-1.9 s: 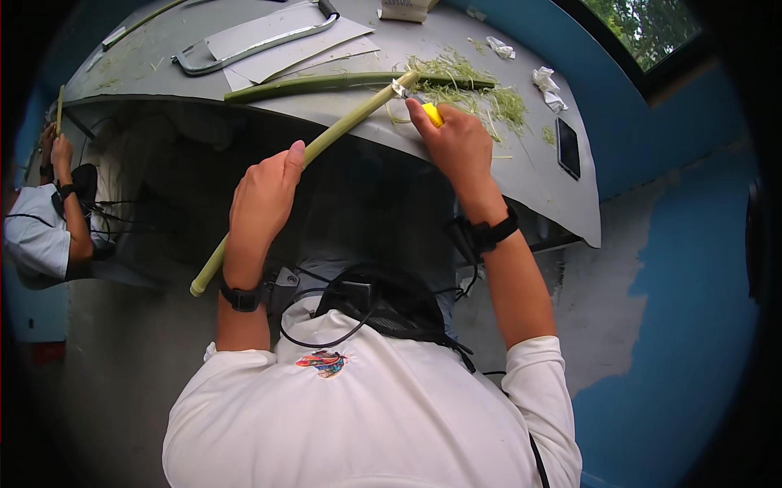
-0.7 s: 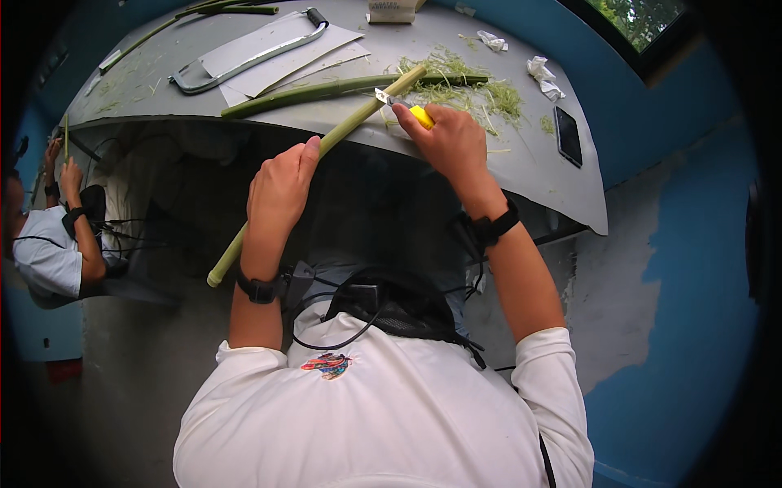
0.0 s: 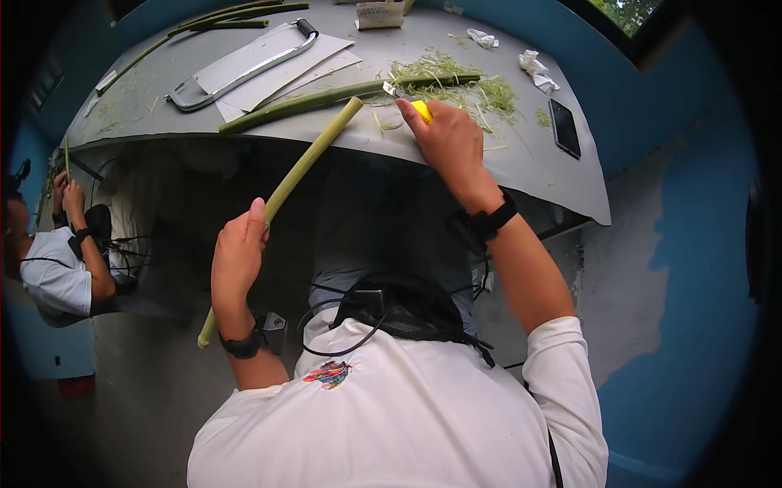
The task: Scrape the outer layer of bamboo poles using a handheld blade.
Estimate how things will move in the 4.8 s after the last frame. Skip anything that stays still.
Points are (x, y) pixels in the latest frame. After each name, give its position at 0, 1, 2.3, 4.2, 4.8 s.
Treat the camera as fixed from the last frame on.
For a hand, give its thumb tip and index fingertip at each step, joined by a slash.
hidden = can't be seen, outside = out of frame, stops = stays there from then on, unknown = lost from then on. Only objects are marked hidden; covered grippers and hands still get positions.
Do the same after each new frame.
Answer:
pale green scraped bamboo pole: (275, 201) (313, 165) (314, 164) (316, 181) (296, 202)
left hand: (261, 191)/(261, 230) (300, 159)/(295, 203) (304, 154)/(300, 198) (299, 186)/(299, 223) (281, 193)/(283, 238)
right hand: (399, 105)/(433, 128) (390, 116)/(429, 134) (391, 111)/(429, 132) (424, 120)/(452, 136) (388, 118)/(424, 133)

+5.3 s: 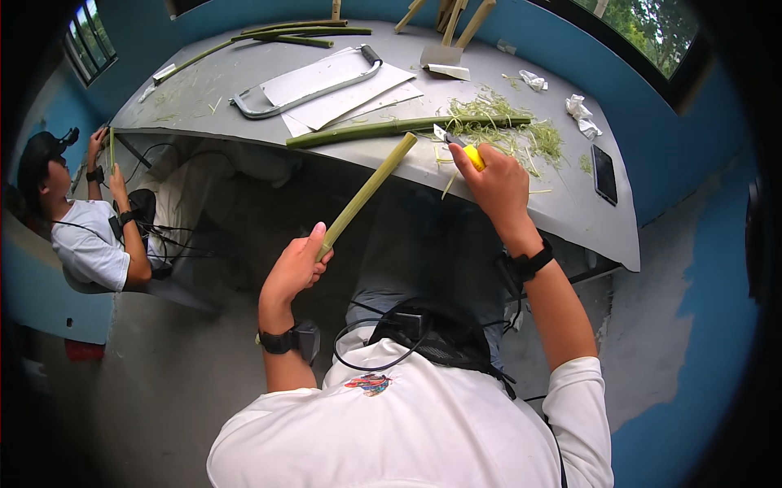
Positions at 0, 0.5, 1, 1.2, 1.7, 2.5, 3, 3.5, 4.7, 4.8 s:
pale green scraped bamboo pole: (334, 232) (374, 201) (372, 206) (365, 212) (351, 230) (351, 217) (368, 194) (393, 183) (380, 188) (370, 196)
left hand: (321, 223)/(321, 264) (367, 188)/(362, 229) (365, 193)/(356, 233) (359, 200)/(350, 240) (342, 219)/(335, 260) (339, 219)/(320, 260) (358, 196)/(344, 237) (386, 186)/(365, 226) (371, 194)/(348, 234) (361, 202)/(340, 242)

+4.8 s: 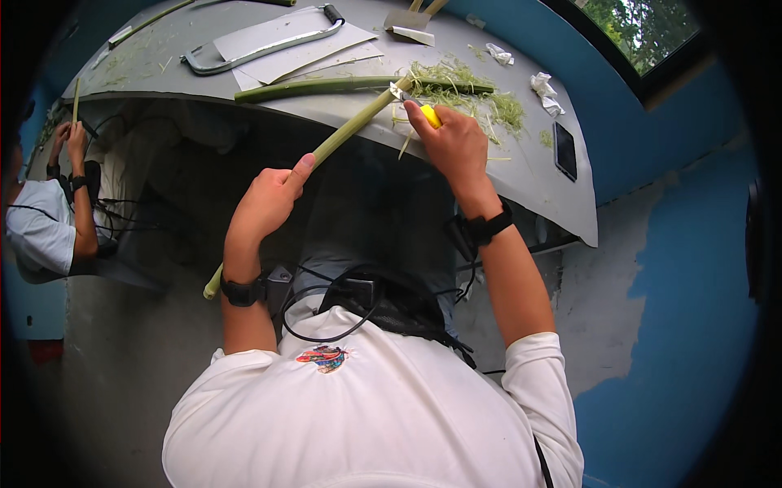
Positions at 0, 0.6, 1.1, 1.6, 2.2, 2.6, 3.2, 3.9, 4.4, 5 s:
pale green scraped bamboo pole: (321, 152) (286, 169) (345, 132) (325, 147) (297, 163) (313, 135) (342, 143) (322, 159) (276, 185) (351, 130)
left hand: (311, 159)/(287, 202) (274, 175)/(257, 221) (336, 138)/(304, 182) (315, 153)/(288, 196) (288, 167)/(272, 212) (303, 138)/(294, 177) (332, 141)/(320, 179) (312, 160)/(294, 195) (263, 188)/(257, 230) (341, 128)/(324, 168)
right hand: (406, 109)/(436, 132) (409, 107)/(439, 133) (407, 108)/(439, 134) (409, 106)/(436, 129) (413, 104)/(442, 131) (415, 103)/(443, 130) (411, 109)/(438, 131) (412, 106)/(437, 129) (422, 101)/(445, 125) (412, 110)/(438, 130)

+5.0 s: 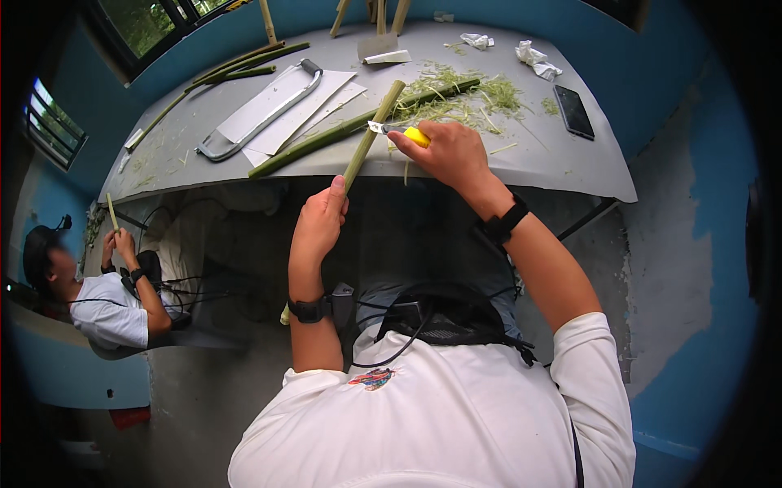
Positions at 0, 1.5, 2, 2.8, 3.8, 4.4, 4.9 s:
pale green scraped bamboo pole: (349, 174) (343, 191) (352, 188) (341, 198) (342, 192) (334, 190) (339, 182)
left hand: (338, 177)/(340, 214) (330, 193)/(338, 231) (341, 190)/(347, 229) (329, 201)/(336, 240) (333, 189)/(337, 228) (324, 196)/(320, 229) (334, 185)/(330, 218)

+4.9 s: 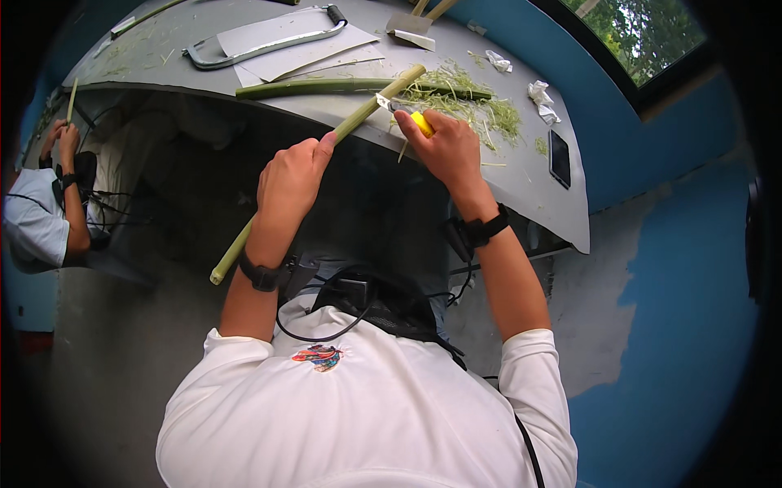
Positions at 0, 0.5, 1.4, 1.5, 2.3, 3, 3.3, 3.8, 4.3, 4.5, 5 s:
pale green scraped bamboo pole: (338, 134) (338, 134) (341, 130) (342, 128) (354, 122) (339, 133) (353, 124) (345, 129) (354, 121) (352, 122) (340, 133)
yellow-handled utility knife: (415, 117) (416, 118) (416, 119) (417, 118) (417, 118) (425, 114) (418, 117) (427, 108) (420, 116) (416, 117) (429, 108)
left hand: (334, 135)/(310, 169) (332, 139)/(306, 173) (345, 133)/(317, 160) (348, 131)/(320, 158) (355, 126)/(323, 151) (332, 137)/(305, 169) (349, 127)/(319, 156) (337, 134)/(306, 167) (344, 123)/(320, 161) (344, 123)/(316, 163) (329, 134)/(305, 177)
right hand: (397, 119)/(429, 140) (398, 118)/(431, 140) (399, 118)/(426, 138) (399, 117)/(426, 137) (399, 116)/(428, 137) (408, 109)/(432, 135) (400, 114)/(429, 138) (410, 103)/(431, 129) (399, 116)/(429, 136) (397, 116)/(427, 136) (413, 104)/(434, 130)

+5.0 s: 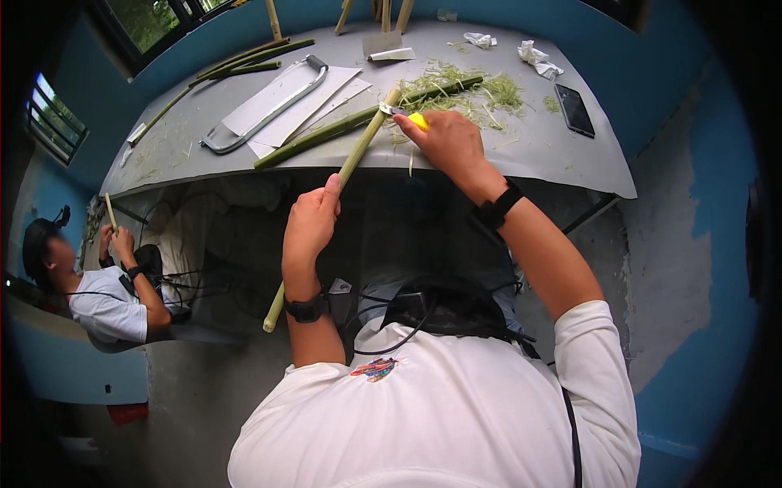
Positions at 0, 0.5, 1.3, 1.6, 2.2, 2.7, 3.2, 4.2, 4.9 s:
pale green scraped bamboo pole: (346, 172) (328, 185) (341, 180) (329, 199) (328, 196) (333, 193) (300, 230) (335, 180) (333, 181)
yellow-handled utility knife: (414, 118) (411, 121) (406, 127) (405, 124) (400, 128) (403, 127) (410, 116) (426, 98) (396, 125)
left hand: (335, 176)/(332, 217) (317, 192)/(320, 226) (331, 184)/(328, 223) (319, 202)/(317, 243) (318, 202)/(321, 240) (323, 198)/(323, 238) (287, 236)/(296, 273) (331, 189)/(334, 205) (331, 192)/(320, 216)
right hand: (396, 122)/(430, 136) (393, 127)/(427, 137) (387, 134)/(420, 138) (387, 130)/(420, 136) (382, 135)/(420, 143) (383, 134)/(422, 141) (392, 121)/(428, 134) (405, 102)/(435, 114) (378, 130)/(411, 138)

